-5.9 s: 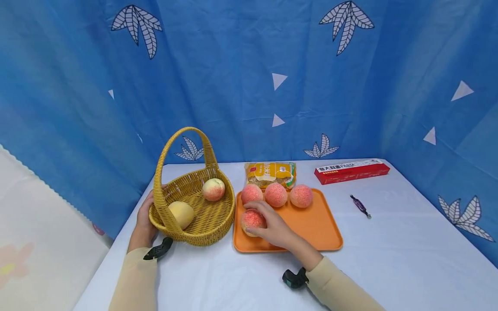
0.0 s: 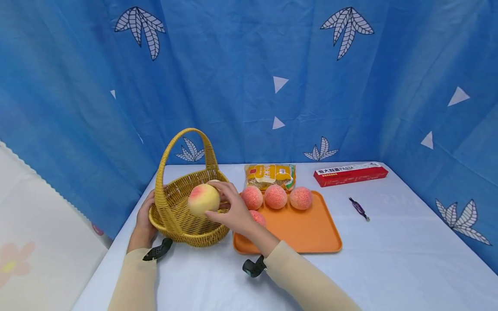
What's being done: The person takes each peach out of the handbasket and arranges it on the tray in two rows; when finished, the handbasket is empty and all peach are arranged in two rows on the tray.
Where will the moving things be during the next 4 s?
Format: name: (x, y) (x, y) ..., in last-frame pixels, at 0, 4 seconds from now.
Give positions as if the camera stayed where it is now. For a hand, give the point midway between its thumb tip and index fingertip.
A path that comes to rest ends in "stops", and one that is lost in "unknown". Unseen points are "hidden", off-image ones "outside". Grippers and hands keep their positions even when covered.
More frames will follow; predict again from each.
yellow peach: (204, 200) (279, 219)
right hand: (204, 199) (284, 220)

